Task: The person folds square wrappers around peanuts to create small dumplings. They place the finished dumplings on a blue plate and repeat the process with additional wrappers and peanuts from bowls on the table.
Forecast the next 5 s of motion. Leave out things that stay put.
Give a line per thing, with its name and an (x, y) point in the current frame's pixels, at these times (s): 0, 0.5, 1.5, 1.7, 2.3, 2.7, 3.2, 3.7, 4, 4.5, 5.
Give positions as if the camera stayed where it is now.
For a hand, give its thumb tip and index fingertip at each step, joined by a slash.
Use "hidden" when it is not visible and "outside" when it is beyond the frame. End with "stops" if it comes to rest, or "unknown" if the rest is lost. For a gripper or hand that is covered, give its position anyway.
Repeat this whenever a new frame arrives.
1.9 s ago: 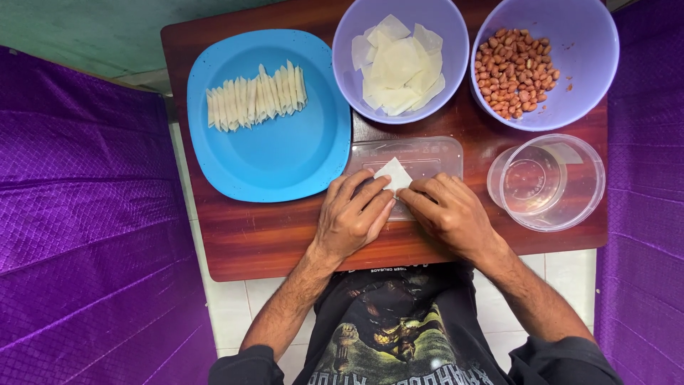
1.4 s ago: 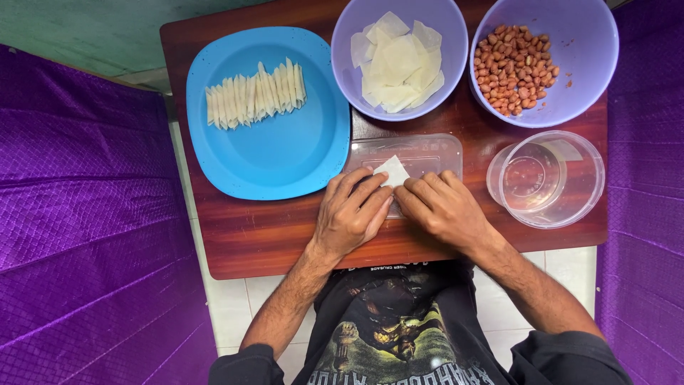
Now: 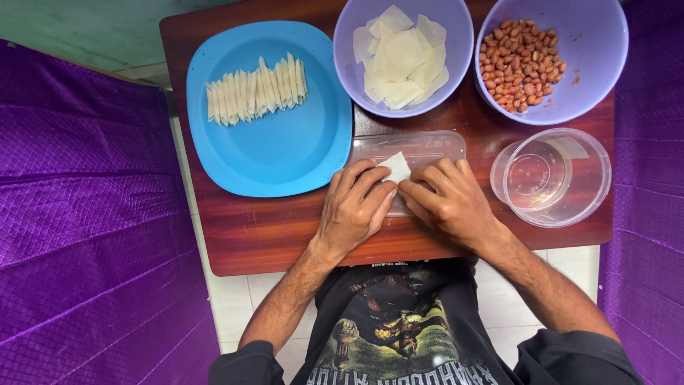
left hand: (393, 188)/(394, 184) (395, 187)/(394, 184) (398, 184)/(397, 181) (398, 183)/(397, 181) (399, 183)/(397, 179) (402, 180)/(397, 178) (399, 179)/(396, 175) (399, 179)/(400, 174) (399, 177)/(398, 174) (399, 176)/(399, 169) (399, 176)/(394, 174)
right hand: (409, 184)/(406, 187) (410, 182)/(405, 184) (410, 183)/(407, 181) (409, 182)/(408, 180) (410, 181)/(407, 176) (414, 179)/(407, 176) (415, 176)/(405, 173) (413, 174)/(406, 171) (413, 177)/(408, 175) (413, 172)/(404, 167) (410, 175)/(403, 170)

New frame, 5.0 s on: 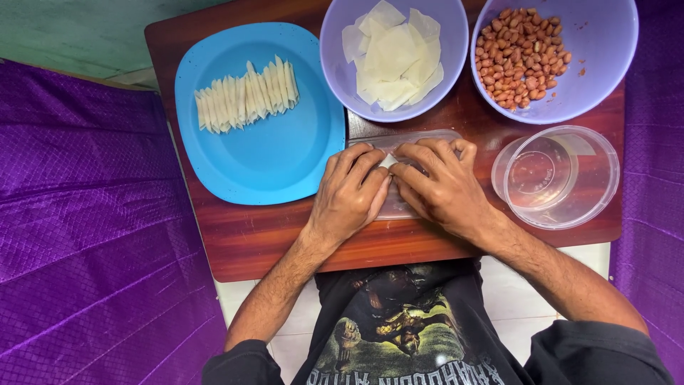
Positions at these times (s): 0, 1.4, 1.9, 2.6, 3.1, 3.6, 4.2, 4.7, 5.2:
left hand: (389, 173)/(385, 171) (383, 173)/(381, 167) (380, 168)/(380, 164) (381, 169)/(380, 165) (385, 174)/(381, 164) (377, 165)/(375, 161) (389, 172)/(382, 170) (384, 170)/(379, 165) (384, 166)/(379, 166)

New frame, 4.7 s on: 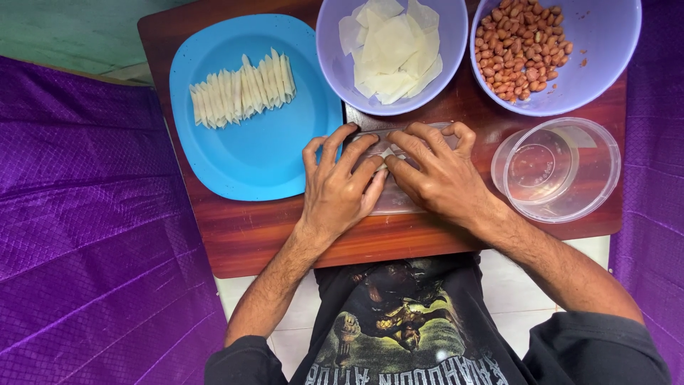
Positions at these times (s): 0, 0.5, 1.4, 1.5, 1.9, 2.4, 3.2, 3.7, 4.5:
white square wrapper: (385, 158) (385, 157) (378, 161) (384, 171) (402, 198) (403, 211) (402, 203) (400, 198) (393, 202)
left hand: (383, 165)/(378, 160) (383, 161)/(378, 161) (382, 174)/(379, 171) (384, 198)/(383, 196) (385, 207)/(387, 184) (401, 220)/(405, 202) (408, 213)/(401, 203) (404, 208)/(397, 199) (391, 211)/(388, 196)
right hand: (398, 160)/(390, 156) (398, 159)/(391, 160) (388, 160)/(389, 156) (394, 173)/(390, 168) (414, 198)/(397, 207) (413, 208)/(410, 222) (414, 197)/(408, 197) (409, 207)/(409, 203) (483, 192)/(533, 177)

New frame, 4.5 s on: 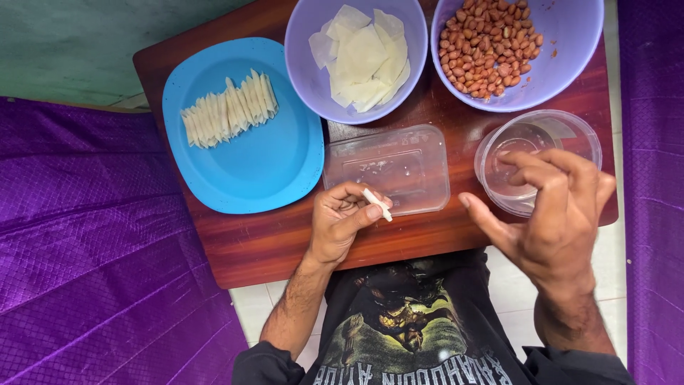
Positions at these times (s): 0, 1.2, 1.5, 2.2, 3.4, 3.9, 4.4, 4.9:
white square wrapper: (377, 204) (385, 213) (385, 214) (379, 208) (379, 209) (345, 208) (226, 132) (233, 114)
left hand: (377, 214)/(372, 199) (383, 222)/(382, 207) (384, 223)/(381, 209) (382, 212)/(376, 199) (380, 215)/(371, 196) (351, 216)/(339, 195) (247, 125)/(229, 126) (247, 106)/(232, 105)
right hand: (467, 188)/(514, 171) (398, 258)/(430, 252) (392, 248)/(422, 242) (389, 237)/(389, 209) (392, 247)/(389, 229) (397, 208)/(394, 213) (365, 221)/(365, 222) (378, 219)/(375, 222)

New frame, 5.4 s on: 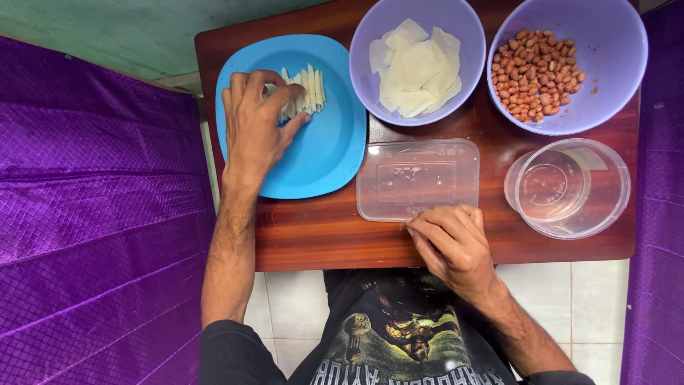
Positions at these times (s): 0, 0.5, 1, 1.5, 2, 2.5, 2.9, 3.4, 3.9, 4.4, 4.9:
white square wrapper: hidden hidden hidden hidden hidden (403, 37) (414, 39) (398, 57) (392, 49) (427, 83) (417, 178)
bunch of white wrappers: (416, 67) (416, 67) (416, 67) (389, 60) (402, 55) (418, 63) (425, 63) (393, 33) (384, 38) (408, 81) (408, 81)
left hand: (307, 114)/(301, 93) (314, 114)/(298, 92) (319, 122)/(307, 98) (341, 144)/(335, 124) (348, 127)/(342, 111) (387, 74)/(395, 18) (389, 53)/(388, 51) (381, 52)/(384, 48) (382, 55)/(384, 56) (414, 140)/(413, 38) (399, 187)/(399, 146)
right hand: (411, 232)/(409, 225) (427, 236)/(432, 237) (459, 185)/(450, 172) (405, 99)/(380, 69) (423, 56)/(411, 37) (427, 41)/(417, 27) (436, 43)/(425, 26) (428, 77)/outside (402, 60)/(409, 52) (447, 78)/(447, 53) (436, 185)/(431, 144)

